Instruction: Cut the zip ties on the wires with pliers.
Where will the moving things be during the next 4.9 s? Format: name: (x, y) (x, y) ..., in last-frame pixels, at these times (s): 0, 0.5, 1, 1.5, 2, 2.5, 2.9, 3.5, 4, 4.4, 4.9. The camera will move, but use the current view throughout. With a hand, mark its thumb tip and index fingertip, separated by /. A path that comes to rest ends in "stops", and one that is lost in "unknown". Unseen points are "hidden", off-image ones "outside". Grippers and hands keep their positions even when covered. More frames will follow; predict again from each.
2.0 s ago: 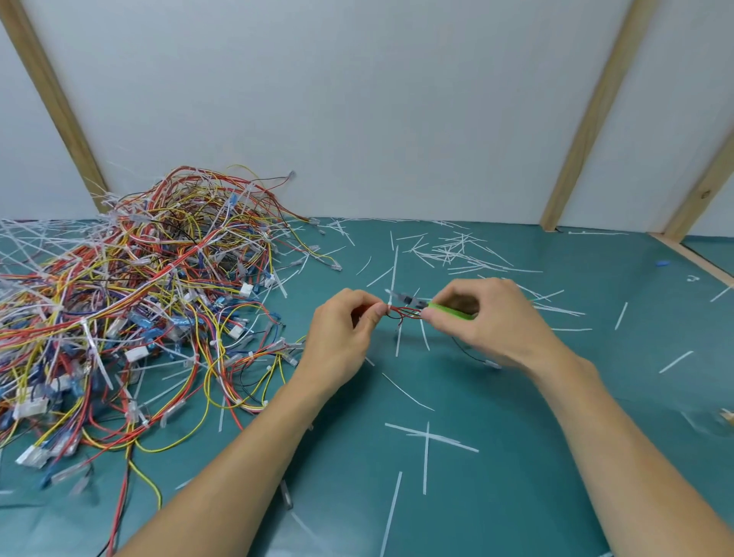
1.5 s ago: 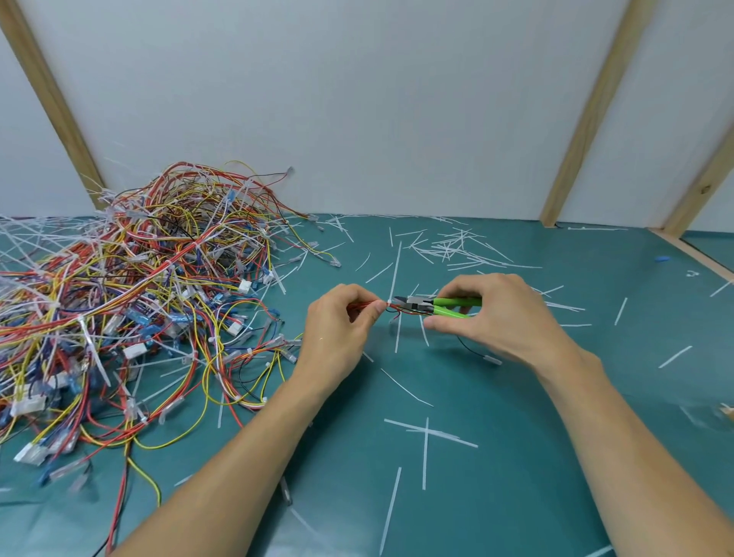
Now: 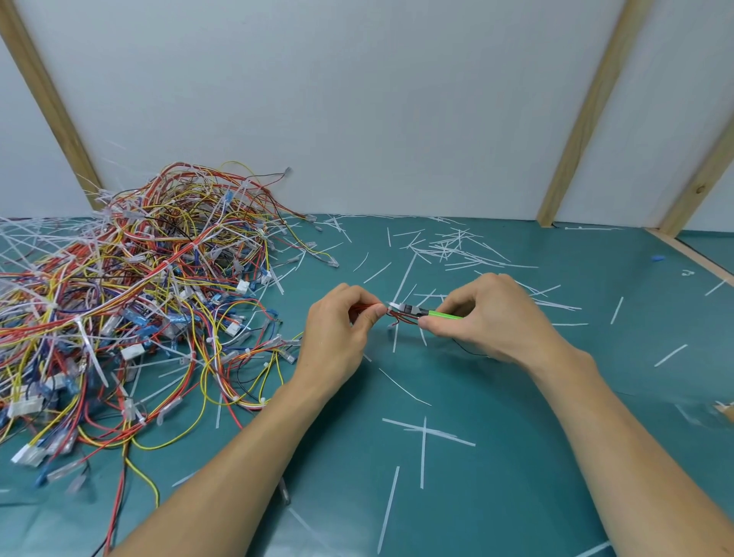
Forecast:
green-handled cutting pliers: (437, 314) (443, 293) (504, 265) (469, 306) (479, 334) stops
red and yellow wire harness: (378, 309) (382, 303) (347, 292) (325, 292) (332, 297) (363, 286) (380, 292) (402, 288) (401, 293) (399, 291) (424, 292)
left hand: (381, 307)/(380, 311) (379, 300)/(378, 309) (354, 283)/(360, 299) (327, 278)/(339, 291) (343, 278)/(348, 296) (371, 283)/(376, 287) (394, 295)/(396, 275) (394, 306)/(379, 266) (387, 305)/(396, 312) (368, 284)/(374, 271) (398, 326)/(395, 318)
right hand: (421, 317)/(431, 325) (426, 290)/(435, 309) (502, 241)/(489, 265) (454, 307)/(478, 303) (431, 284)/(438, 257) (438, 266)/(445, 275) (391, 291)/(384, 304) (430, 272)/(433, 274) (436, 272)/(429, 273) (419, 279)/(413, 276) (460, 250)/(457, 263)

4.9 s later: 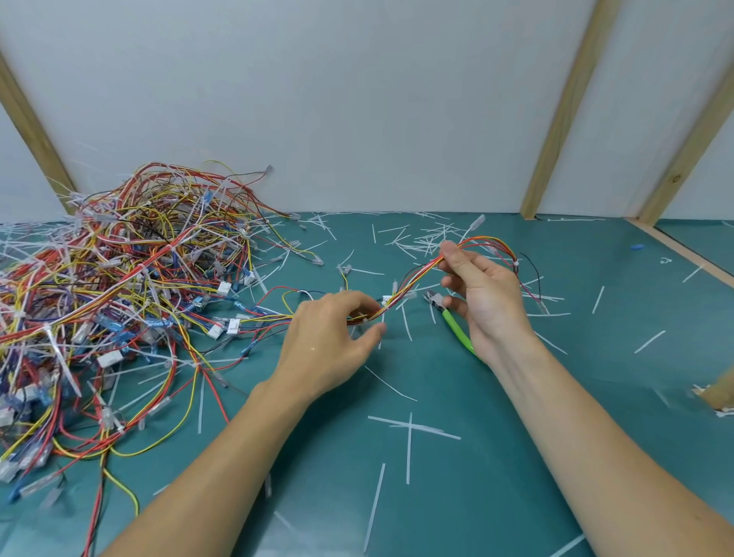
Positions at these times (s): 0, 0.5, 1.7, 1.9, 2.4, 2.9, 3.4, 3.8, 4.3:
red and yellow wire harness: (407, 287) (402, 270) (428, 261) (427, 263) (428, 270) (443, 267) (425, 265) stops
left hand: (381, 323)/(379, 315) (372, 296)/(374, 290) (384, 298)/(377, 300) (357, 282)/(366, 288) (373, 308)/(389, 302) (331, 266)/(367, 269) (345, 273)/(340, 273) (365, 320)/(366, 326) (322, 282)/(341, 271)
right hand: (442, 245)/(439, 257) (378, 286)/(378, 299) (401, 271)/(393, 287) (406, 267)/(405, 289) (430, 250)/(426, 276) (444, 249)/(434, 269) (423, 274)/(408, 280) (469, 278)/(441, 283) (491, 293)/(484, 292)

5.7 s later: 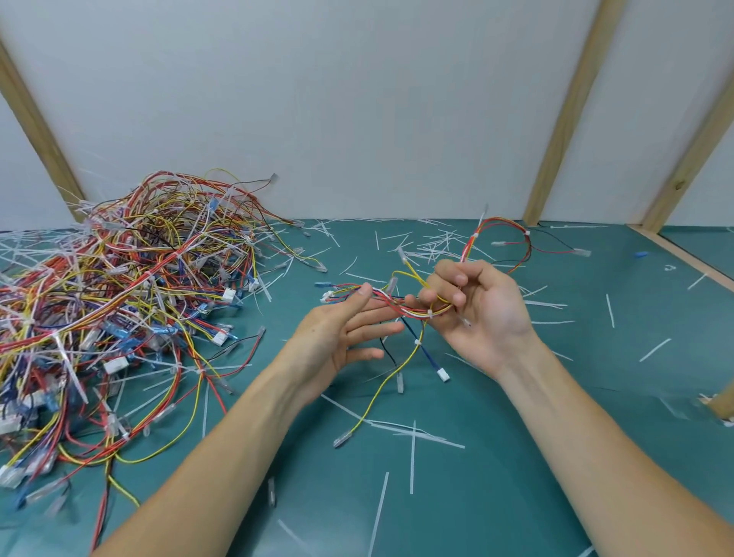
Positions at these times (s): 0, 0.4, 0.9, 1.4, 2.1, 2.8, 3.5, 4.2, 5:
red and yellow wire harness: (436, 306) (422, 304) (409, 290) (398, 290) (399, 309) (385, 324) (400, 287) (388, 370) (395, 356)
left hand: (371, 283)/(394, 301) (353, 281)/(350, 289) (329, 271)/(334, 272) (309, 268)/(313, 265) (316, 266)/(323, 268) (353, 293)/(353, 283) (339, 277)/(340, 269) (355, 288)/(364, 286) (357, 283)/(375, 267)
right hand: (448, 269)/(461, 285) (433, 280)/(412, 278) (445, 249)/(458, 316) (527, 231)/(495, 238) (417, 300)/(414, 299) (372, 329)/(398, 310) (398, 289)/(441, 262) (345, 330)/(373, 321) (376, 302)/(395, 316)

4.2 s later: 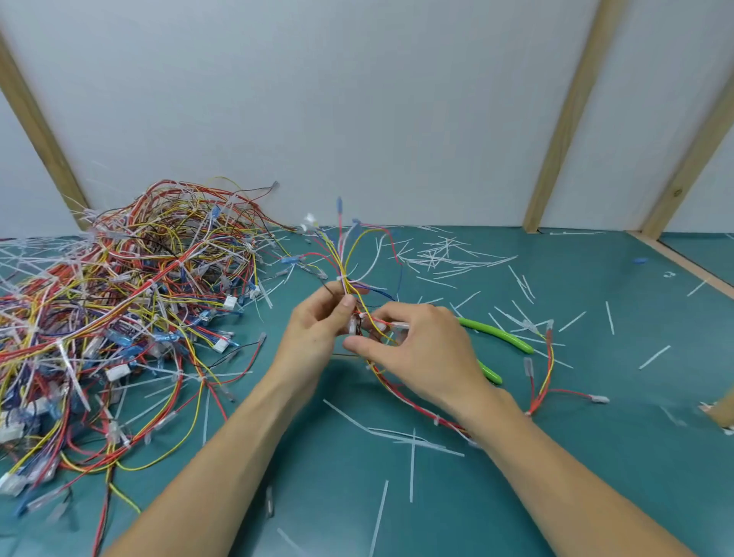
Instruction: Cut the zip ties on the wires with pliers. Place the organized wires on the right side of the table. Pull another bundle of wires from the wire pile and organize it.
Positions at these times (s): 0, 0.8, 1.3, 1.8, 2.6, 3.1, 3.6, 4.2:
red and yellow wire harness: (388, 379) (399, 362) (457, 335) (577, 329) (557, 295) stops
red and yellow wire harness: hidden hidden hidden hidden hidden (194, 231) (158, 149) (282, 285)
left hand: (355, 296)/(364, 294) (357, 292)/(375, 275) (356, 288)/(373, 272) (380, 309)/(392, 296) (345, 320)/(354, 304) (247, 237)/(234, 225) (138, 108)/(128, 139) (282, 297)/(293, 270)
right hand: (345, 338)/(373, 329) (376, 310)/(395, 324) (408, 281)/(413, 307) (572, 282)/(586, 279) (359, 280)/(356, 278) (353, 290)/(352, 299) (354, 291)/(353, 299) (288, 294)/(279, 257)

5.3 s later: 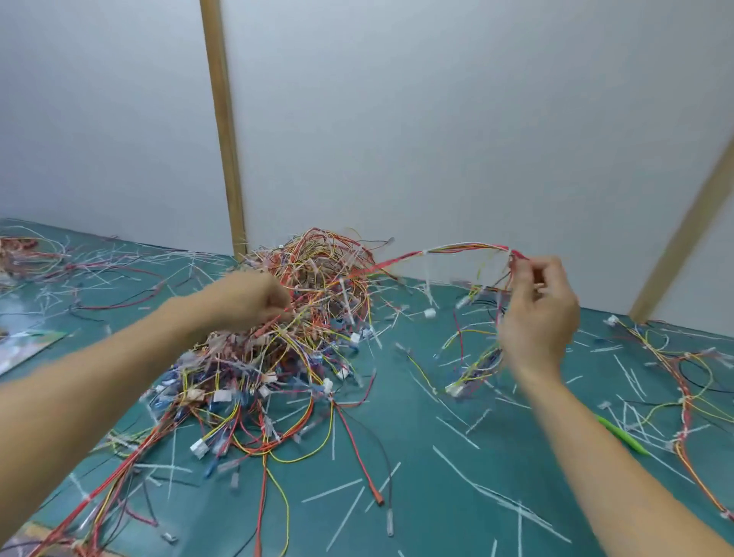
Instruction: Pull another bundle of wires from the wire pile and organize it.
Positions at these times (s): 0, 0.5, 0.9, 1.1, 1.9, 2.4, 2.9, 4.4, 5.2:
red and yellow wire harness: (442, 249) (545, 295) (501, 318) (505, 382) (484, 411) (483, 444) (479, 446) (479, 433) (487, 433)
left hand: (288, 313)/(282, 321) (296, 284)/(315, 278) (454, 254)/(461, 257) (482, 289)/(489, 343) (537, 398)/(550, 393) (478, 360)/(473, 355) (481, 379)/(490, 384) (505, 382)/(505, 382) (509, 391)/(515, 378)
right hand: (506, 260)/(494, 274) (589, 289)/(577, 292) (536, 306)/(523, 307) (532, 378)/(524, 374) (526, 357)/(519, 367) (542, 364)/(520, 387) (516, 382)/(508, 382) (504, 384)/(501, 388) (513, 376)/(522, 380)

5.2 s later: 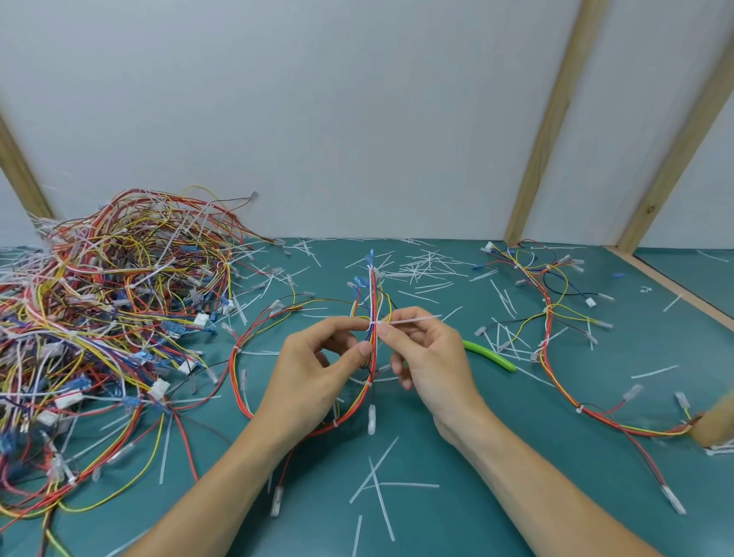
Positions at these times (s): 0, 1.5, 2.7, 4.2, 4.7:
red and yellow wire harness: (350, 396) (334, 375) (354, 375) (356, 378) (383, 352)
left hand: (370, 343)/(374, 327) (359, 335)/(359, 322) (320, 317)/(328, 306) (357, 332)/(351, 322) (399, 362)/(394, 360)
right hand: (376, 325)/(384, 328) (389, 309)/(392, 321) (386, 329)/(369, 329) (382, 329)/(373, 330) (410, 303)/(402, 299)

